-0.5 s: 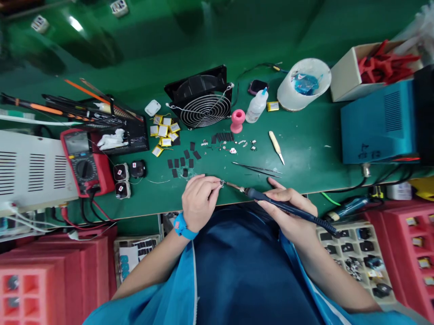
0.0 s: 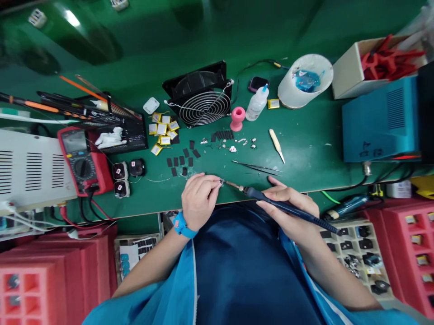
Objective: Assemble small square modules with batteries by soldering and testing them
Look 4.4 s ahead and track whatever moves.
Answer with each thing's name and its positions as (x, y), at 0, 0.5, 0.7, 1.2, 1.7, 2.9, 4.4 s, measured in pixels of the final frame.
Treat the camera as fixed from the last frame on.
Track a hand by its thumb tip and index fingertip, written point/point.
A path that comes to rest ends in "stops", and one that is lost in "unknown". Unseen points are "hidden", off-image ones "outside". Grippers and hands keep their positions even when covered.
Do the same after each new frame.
soldering iron: (279, 205) (298, 199) (300, 197) (308, 194) (314, 192) (334, 142) (250, 191)
left hand: (219, 184)/(220, 187) (214, 180)/(216, 181) (213, 179)/(218, 181) (211, 177)/(216, 177) (213, 170)/(217, 172) (216, 167)/(219, 169) (220, 190)/(220, 177)
right hand: (258, 201)/(267, 206) (277, 197)/(289, 196) (281, 196)/(293, 195) (290, 190)/(298, 190) (301, 190)/(304, 190) (318, 139)/(322, 125) (239, 208)/(235, 210)

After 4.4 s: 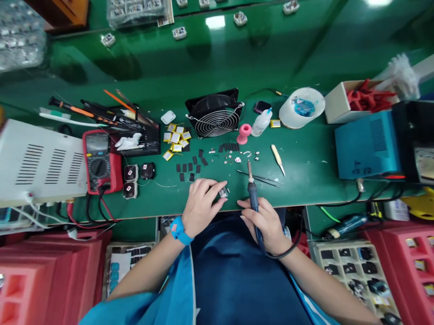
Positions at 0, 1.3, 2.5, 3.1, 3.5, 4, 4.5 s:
soldering iron: (254, 199) (275, 224) (300, 216) (299, 213) (300, 213) (298, 208) (291, 220)
left hand: (225, 197)/(226, 184) (221, 194)/(221, 198) (213, 160)/(215, 160) (211, 178)/(219, 176) (207, 176)/(213, 177) (224, 200)/(226, 193) (218, 198)/(220, 193)
right hand: (243, 214)/(239, 216) (258, 221)/(264, 219) (282, 212)/(294, 213) (281, 207)/(288, 203) (281, 209)/(289, 204) (282, 205)/(289, 199) (274, 218)/(281, 216)

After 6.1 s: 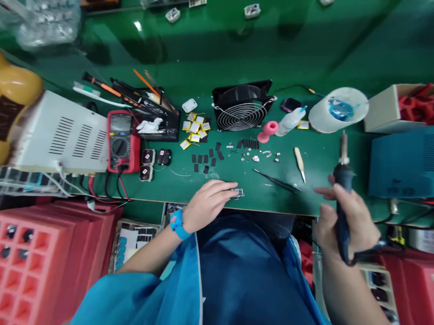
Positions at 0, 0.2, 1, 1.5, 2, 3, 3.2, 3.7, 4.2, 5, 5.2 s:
soldering iron: (307, 204) (291, 210) (303, 222) (298, 231) (294, 231) (291, 229) (292, 230) (308, 226) (296, 229) stops
piece of solder wire: (180, 174) (179, 174) (230, 198) (236, 197) (236, 196) (237, 196) (238, 196) (210, 185) (182, 173) stops
left hand: (224, 196)/(235, 192) (184, 177)/(187, 174) (224, 198)/(226, 202) (229, 199)/(232, 204) (229, 198)/(231, 204) (233, 197)/(235, 202) (233, 197)/(235, 201) (201, 184)/(205, 182) (234, 199)/(235, 200) stops

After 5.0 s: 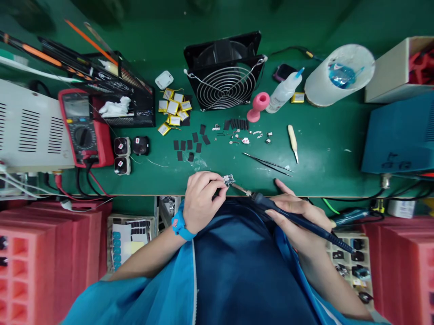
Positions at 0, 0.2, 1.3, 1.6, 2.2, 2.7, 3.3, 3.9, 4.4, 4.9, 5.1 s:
soldering iron: (288, 215) (288, 215) (288, 216) (288, 216) (288, 215) (286, 215) (289, 216) (299, 211) (353, 202) (296, 215) (291, 210)
right hand: (267, 211)/(275, 210) (267, 211)/(275, 211) (267, 213)/(275, 212) (268, 212)/(275, 212) (268, 212)/(276, 212) (267, 213)/(275, 212) (269, 213)/(277, 212) (282, 209)/(294, 208) (326, 198)/(336, 194) (275, 210)/(285, 210) (272, 205)/(280, 206)

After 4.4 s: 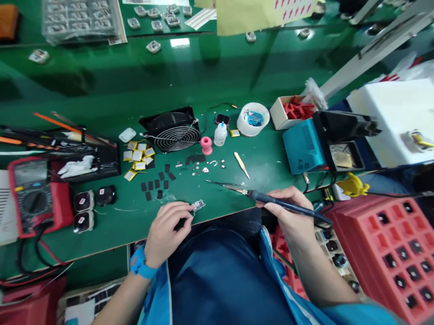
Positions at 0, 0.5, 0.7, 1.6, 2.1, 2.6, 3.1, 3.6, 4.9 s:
soldering iron: (279, 203) (271, 230) (271, 230) (275, 209) (266, 208) (266, 209) (386, 183) (387, 135) hidden
small square module: (198, 206) (198, 207) (198, 207) (193, 203) (191, 204) (195, 202) (195, 202) (195, 202) (188, 209)
black tweezers: (226, 184) (226, 184) (226, 184) (226, 184) (226, 184) (226, 184) (226, 184) (226, 184) (218, 191)
left hand: (189, 216)/(192, 221) (189, 220)/(192, 223) (189, 219)/(192, 223) (186, 210)/(189, 214) (186, 205)/(188, 209) (172, 169)/(172, 173) (177, 170)/(165, 180) (180, 205)/(181, 207) (191, 210)/(190, 210)
right hand: (263, 205)/(270, 200) (237, 225)/(242, 224) (233, 222)/(237, 220) (251, 207)/(258, 204) (261, 206)/(267, 205) (267, 208)/(271, 205) outside/(431, 165) (381, 138)/(375, 141) (219, 193)/(224, 197)

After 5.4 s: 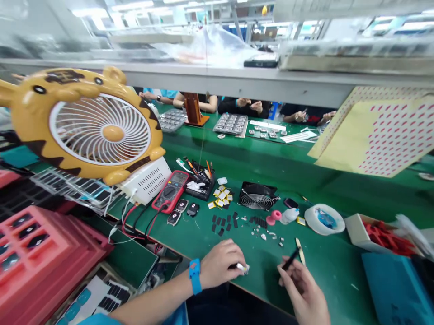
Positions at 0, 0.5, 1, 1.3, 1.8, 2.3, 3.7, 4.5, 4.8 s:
black tweezers: (290, 262) (300, 280) (297, 276) (296, 273) (378, 268) (423, 192) (254, 295) (278, 276) (285, 269)
yellow sheet of red arrow stickers: (373, 137) (373, 137) (373, 137) (379, 132) (382, 130) (392, 134) (367, 162) stops
left hand: (246, 271)/(245, 269) (241, 240)/(227, 257) (317, 156)/(320, 158) (336, 154)/(330, 144) (378, 169)/(353, 164) (411, 177)/(400, 162) (245, 267)/(248, 269) (243, 266)/(253, 268) (245, 265)/(253, 264)
right hand: (281, 270)/(279, 263) (277, 272)/(272, 269) (281, 265)/(274, 269) (282, 265)/(277, 267) (366, 256)/(342, 253) (420, 182)/(412, 177) (260, 275)/(253, 273) (278, 269)/(274, 277) (285, 268)/(294, 279)

